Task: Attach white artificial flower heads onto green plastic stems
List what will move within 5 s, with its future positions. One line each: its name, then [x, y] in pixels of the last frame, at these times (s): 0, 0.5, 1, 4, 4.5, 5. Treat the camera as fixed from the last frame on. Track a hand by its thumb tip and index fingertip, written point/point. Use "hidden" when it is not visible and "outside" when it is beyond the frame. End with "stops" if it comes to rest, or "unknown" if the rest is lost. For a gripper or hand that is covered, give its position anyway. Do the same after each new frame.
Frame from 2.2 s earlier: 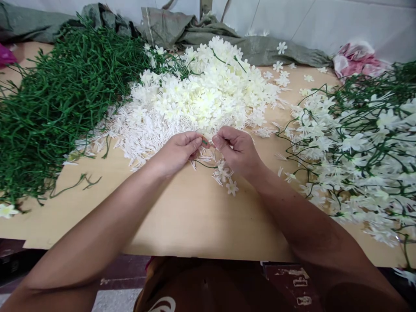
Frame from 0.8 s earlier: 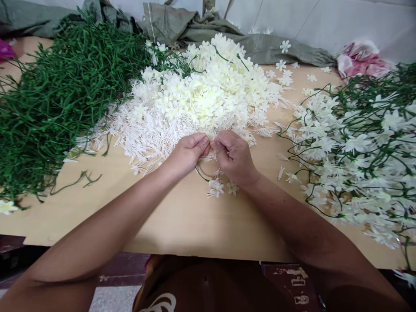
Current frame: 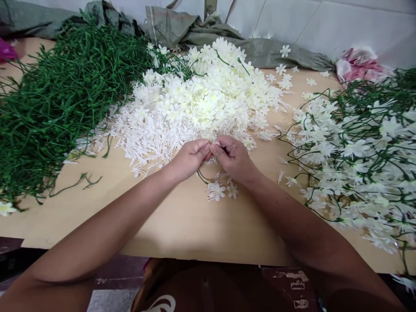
green stem with white flowers: [202, 176] [201, 174] [201, 173] hidden hidden [214, 187]
left hand: [219, 145]/[205, 159] [220, 136]/[202, 152] [218, 140]/[208, 155] unknown
right hand: [208, 145]/[220, 157] [205, 151]/[213, 140] [211, 141]/[217, 146] [113, 136]/[108, 142] [121, 136]/[111, 140] [98, 91]/[94, 98]

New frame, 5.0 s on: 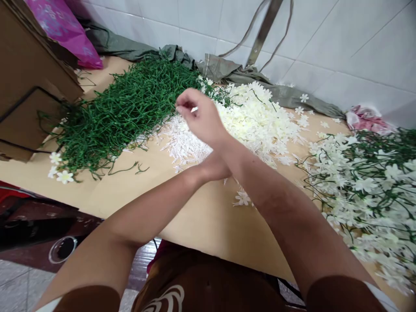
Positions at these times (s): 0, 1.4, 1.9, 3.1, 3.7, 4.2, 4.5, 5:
branched green plastic stem: hidden [215, 155] [227, 188] [230, 181] [229, 178] [232, 176] [230, 177] [231, 181]
white flower head: hidden hidden [267, 166] [252, 170] [254, 166] [255, 167] [260, 165] [258, 168]
left hand: [238, 165]/[239, 167] [239, 130]/[232, 141] [247, 174]/[244, 170] [254, 168]/[249, 167] [258, 170]/[250, 165] [262, 167]/[253, 165] [257, 168]/[250, 163] [255, 170]/[250, 167]
right hand: [181, 106]/[176, 110] [229, 174]/[224, 179] [270, 167]/[270, 165] [253, 170]/[257, 172] [256, 168]/[259, 171] [254, 167]/[257, 171] [261, 165]/[261, 166] [245, 173]/[254, 171]

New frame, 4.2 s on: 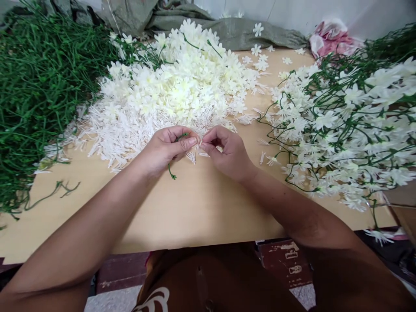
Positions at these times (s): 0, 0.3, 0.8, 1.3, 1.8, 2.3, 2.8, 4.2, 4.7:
branched green plastic stem: [170, 165] [172, 165] [176, 169] [179, 169] [183, 165] [197, 150] [198, 153] [178, 168] [181, 169]
white flower head: [200, 142] [203, 139] [203, 143] [199, 142] [198, 140] [204, 148] [206, 148] [204, 140] [203, 143]
left hand: [204, 141]/[197, 141] [200, 143]/[195, 139] [200, 146]/[196, 144] [195, 144]/[195, 146] [188, 144]/[192, 141] [188, 150]/[196, 144] [189, 150]/[196, 148] [207, 137]/[191, 154] [206, 141]/[191, 155]
right hand: [199, 144]/[205, 146] [198, 140]/[208, 139] [185, 155]/[202, 148] [193, 137]/[202, 153] [196, 130]/[204, 152] [194, 127]/[201, 148] [194, 131]/[208, 152] [199, 134]/[215, 149] [202, 141]/[215, 151]

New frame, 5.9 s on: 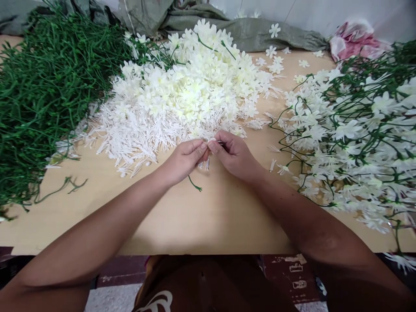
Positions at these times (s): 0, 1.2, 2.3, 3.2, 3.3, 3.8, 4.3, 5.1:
branched green plastic stem: [190, 176] [116, 91] [192, 131] [184, 158] [184, 158] [186, 159] [181, 157] [190, 163]
white flower head: [210, 142] [156, 91] hidden [205, 173] [206, 173] [202, 169] [199, 166] [208, 179]
left hand: [213, 143]/[203, 160] [133, 91]/[142, 100] [193, 136]/[192, 134] [216, 133]/[194, 140] [212, 134]/[195, 140] [200, 132]/[194, 139] [200, 130]/[189, 137] [208, 141]/[200, 141]
right hand: [204, 146]/[215, 153] [207, 157]/[205, 158] [219, 147]/[218, 148] [217, 133]/[215, 139] [216, 134]/[214, 141] [209, 141]/[209, 144] [223, 134]/[222, 139] [211, 135]/[212, 143]

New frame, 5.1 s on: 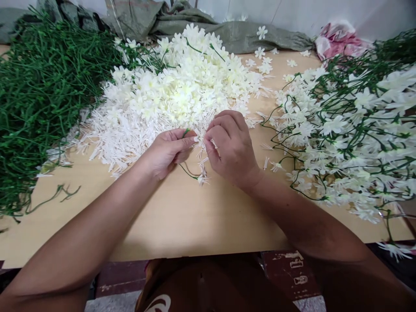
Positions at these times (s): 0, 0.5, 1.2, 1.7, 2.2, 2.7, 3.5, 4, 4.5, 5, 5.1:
branched green plastic stem: [183, 165] [184, 166] [184, 168] [183, 167] [185, 167] [184, 166] [183, 166] [183, 170] [181, 172] stops
white flower head: [202, 179] [201, 182] [193, 177] [191, 176] [195, 178] [200, 180] [199, 180] [194, 187] stops
white flower head: [200, 140] [199, 140] [201, 143] [204, 141] [203, 141] [204, 145] [207, 141] [206, 143] [203, 144] [203, 148] [203, 148]
left hand: [200, 142]/[192, 142] [204, 142]/[190, 147] [197, 143]/[194, 153] [197, 140]/[196, 149] [201, 144]/[200, 148] [200, 147]/[198, 150] [199, 137]/[194, 153] [205, 142]/[196, 159] [206, 145]/[189, 160] stops
right hand: [203, 136]/[204, 144] [201, 140]/[203, 143] [194, 146]/[205, 149] [200, 134]/[210, 150] [199, 137]/[209, 151] [197, 147]/[210, 155] [203, 138]/[219, 150] [200, 141]/[216, 153] [197, 148]/[213, 156] [193, 152]/[206, 158] [193, 151]/[205, 159]

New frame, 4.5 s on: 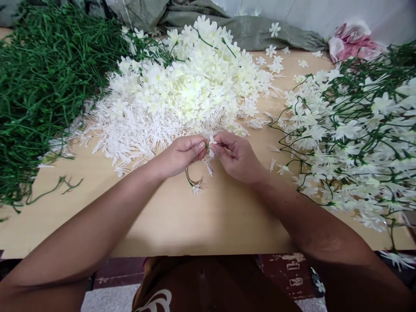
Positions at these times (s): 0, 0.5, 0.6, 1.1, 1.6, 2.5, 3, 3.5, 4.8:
branched green plastic stem: [188, 170] [188, 172] [188, 173] [188, 171] [189, 170] [186, 174] [188, 170] [187, 168] [188, 147]
white flower head: [197, 186] [198, 187] [198, 188] [197, 187] [199, 184] [195, 188] [200, 185] [198, 176] [189, 177]
left hand: [216, 143]/[196, 158] [216, 145]/[197, 158] [215, 145]/[198, 157] [215, 141]/[201, 154] [211, 136]/[206, 151] [211, 140]/[202, 152] [210, 135]/[202, 150] [211, 133]/[205, 149] [208, 138]/[200, 142]
right hand: [205, 146]/[220, 155] [201, 150]/[212, 157] [201, 149]/[212, 157] [202, 139]/[213, 153] [211, 135]/[217, 150] [202, 145]/[213, 154] [200, 140]/[211, 152] [207, 141]/[214, 151] [208, 146]/[211, 145]

